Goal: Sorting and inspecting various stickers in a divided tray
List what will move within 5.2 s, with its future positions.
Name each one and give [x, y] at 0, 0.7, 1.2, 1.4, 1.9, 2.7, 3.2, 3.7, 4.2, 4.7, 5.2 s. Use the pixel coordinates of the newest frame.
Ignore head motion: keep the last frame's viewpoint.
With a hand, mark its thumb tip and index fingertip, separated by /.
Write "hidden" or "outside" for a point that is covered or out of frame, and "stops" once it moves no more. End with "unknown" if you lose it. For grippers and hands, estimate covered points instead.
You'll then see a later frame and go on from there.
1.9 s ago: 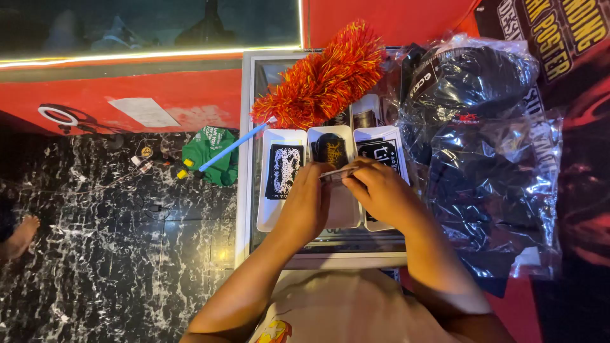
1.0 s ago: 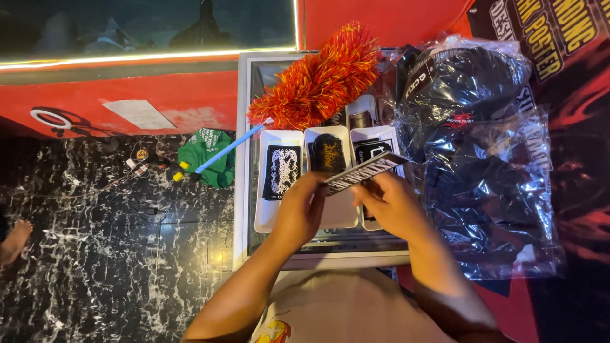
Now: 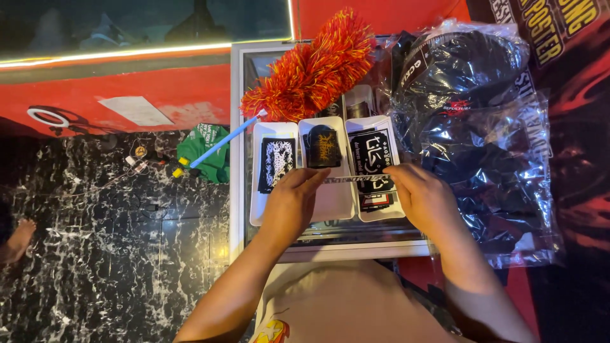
long black Extreme Metal Production stickers: [355, 179] [333, 178] [338, 179] [333, 179] [336, 181] [328, 180] [324, 185] [325, 179] [330, 189] stops
left hand: [314, 184]/[329, 176] [326, 190]/[330, 186] [317, 187]/[323, 181] [312, 187]/[319, 179] [316, 187]/[323, 182] [296, 185]/[301, 177] [284, 192]/[290, 186] [281, 189]/[285, 170] [294, 208]/[293, 184] [291, 205]/[290, 176] [288, 206]/[289, 177]
right hand: [391, 178]/[384, 174] [363, 198]/[360, 193] [342, 183]/[345, 186] [333, 182]/[336, 187] [335, 184]/[338, 186] [375, 178]/[372, 175] [361, 184]/[358, 179] [363, 192]/[358, 168] [368, 199]/[360, 173] stops

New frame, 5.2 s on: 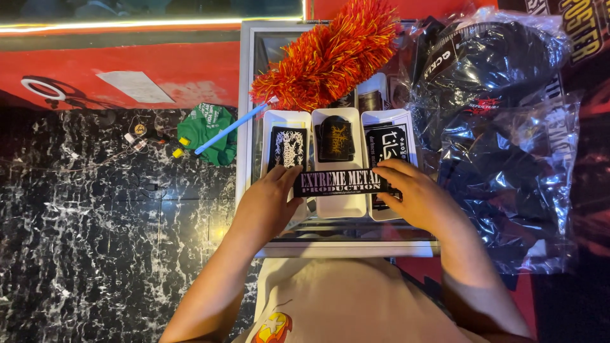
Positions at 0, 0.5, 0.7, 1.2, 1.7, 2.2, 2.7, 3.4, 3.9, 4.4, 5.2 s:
long black Extreme Metal Production stickers: [340, 182] [340, 181] [341, 180] [342, 177] [345, 180] [356, 186] [438, 166] [380, 172] stops
stack of black stickers with ornate white logos: [289, 152] [289, 152] [289, 152] [289, 152] [289, 152] [289, 152] [289, 152] [289, 152] [289, 152] [293, 162] [292, 163]
left hand: [299, 201]/[301, 170] [297, 201]/[300, 171] [297, 199]/[301, 170] [298, 196]/[300, 169] [299, 197]/[302, 169] [303, 183]/[313, 158] [294, 159]/[294, 136] [292, 166]/[280, 129] [290, 165]/[280, 125] [291, 169]/[283, 134] [291, 166]/[285, 134]
right hand: [382, 194]/[375, 172] [380, 193]/[374, 170] [381, 193]/[376, 171] [381, 190]/[374, 170] [381, 194]/[373, 173] [386, 205]/[383, 174] [413, 201]/[437, 180] [385, 208]/[400, 187] [383, 202]/[395, 181] [381, 199]/[391, 178] [385, 195]/[394, 173]

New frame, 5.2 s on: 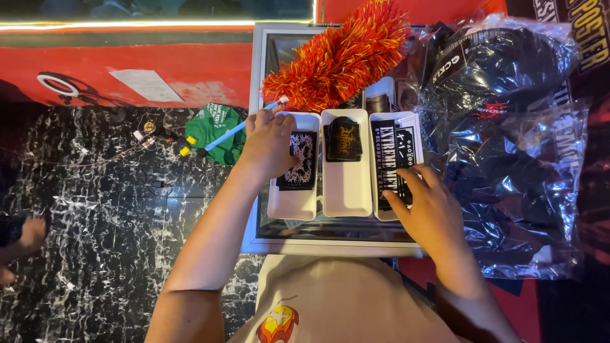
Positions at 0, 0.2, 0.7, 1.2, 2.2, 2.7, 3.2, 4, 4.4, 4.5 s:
stack of black stickers with ornate white logos: [298, 160] [299, 158] [291, 154] [352, 180] [350, 177] [350, 179] [354, 185] [359, 164] [354, 162] [367, 155]
left hand: [297, 163]/[292, 132] [295, 162]/[293, 127] [283, 151]/[298, 126] [338, 184]/[338, 168] [333, 182]/[337, 172] [333, 187]/[340, 178] [352, 189]/[355, 161] [354, 160]/[354, 163] [349, 156]/[344, 160] [334, 156]/[332, 164]
right hand: [389, 194]/[398, 173] [391, 193]/[400, 173] [387, 209]/[382, 191] [368, 180]/[367, 172] [363, 181]/[361, 172] [363, 182]/[357, 173] [369, 185]/[365, 176] [353, 174]/[372, 153] [363, 165]/[377, 159] [375, 156]/[382, 154]

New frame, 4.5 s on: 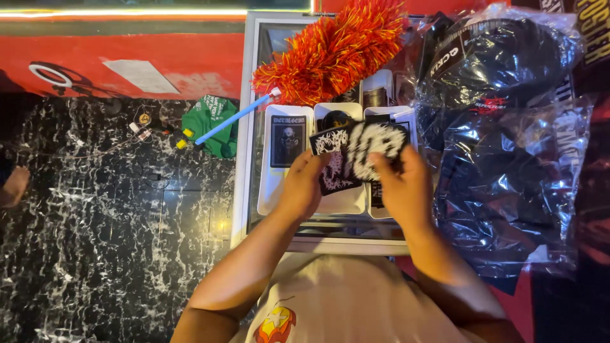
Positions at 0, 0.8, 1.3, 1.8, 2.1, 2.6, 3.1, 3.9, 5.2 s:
stack of black stickers with ornate white logos: [360, 154] [353, 166] [356, 165] [364, 163] [356, 166] [339, 174] [343, 174] [353, 174] [387, 160]
black sticker with gold logo: [336, 123] [336, 123] [336, 123] [336, 123] [336, 123] [336, 123] [336, 123] [336, 123] [341, 138]
left hand: [327, 154]/[325, 163] [338, 156]/[332, 165] [337, 159]/[337, 170] [332, 161]/[338, 166] [331, 166]/[338, 150] [326, 176]/[333, 167] [325, 181]/[335, 174] [336, 176]/[347, 164] [340, 151]/[344, 146]
right hand: [370, 155]/[377, 153] [364, 170]/[370, 163] [367, 168]/[372, 158] [374, 168]/[379, 159] [363, 170]/[364, 158] [353, 180]/[364, 189] [357, 180]/[354, 173] [371, 179]/[370, 172] [395, 164]/[399, 149]

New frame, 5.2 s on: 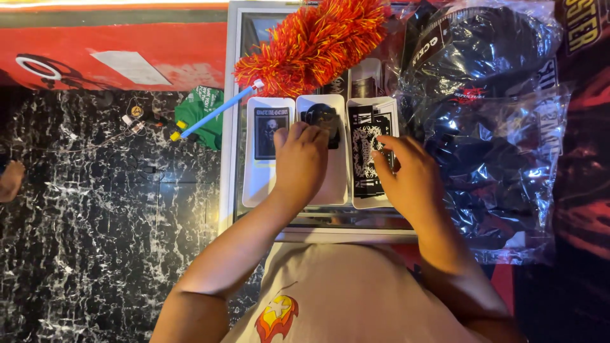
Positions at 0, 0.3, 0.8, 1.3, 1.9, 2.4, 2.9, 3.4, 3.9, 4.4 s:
black sticker with gold logo: [323, 129] [346, 145] [332, 176] [328, 180] [321, 183] [311, 185] [277, 189] stops
dark rectangular skull sticker: [271, 132] [271, 132] [271, 132] [271, 132] [271, 132] [271, 132] [271, 132] [276, 133] [277, 120] [314, 175]
left hand: [323, 142]/[326, 137] [340, 167]/[353, 157] [338, 169]/[338, 162] [326, 179]/[327, 171] [318, 164]/[323, 159] [318, 163]/[320, 153] [268, 141]/[267, 131] [287, 160]/[279, 141] [273, 155]/[277, 136] [302, 176]/[307, 172]
right hand: [375, 154]/[378, 140] [361, 160]/[357, 140] [346, 178]/[344, 155] [360, 181]/[358, 166] [362, 186]/[354, 176] [343, 194]/[335, 189] [329, 192]/[324, 185] [333, 190]/[326, 180] [331, 182]/[323, 166] [335, 178]/[322, 174]

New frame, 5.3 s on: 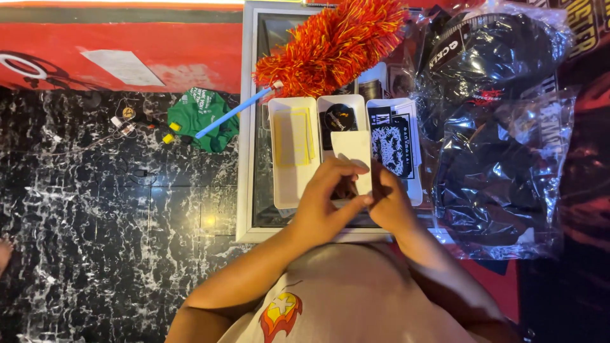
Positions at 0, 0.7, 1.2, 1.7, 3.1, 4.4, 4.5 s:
dark rectangular skull sticker: [352, 160] [354, 161] [338, 169] stops
yellow-backed stickers: [293, 136] [293, 136] [293, 136] [311, 139] [362, 165] [359, 160] [359, 159]
left hand: [374, 198]/[365, 172] [304, 154]/[301, 140] [310, 165]/[292, 147] [281, 142]/[285, 139] [344, 164]/[343, 158] [306, 151]/[300, 145] [305, 147]/[301, 131]
right hand: [358, 193]/[354, 166] [361, 167]/[358, 160] [352, 179]/[350, 164] [350, 173]/[342, 166] [363, 170]/[368, 146] [372, 160]/[377, 139] [373, 158]/[378, 138]

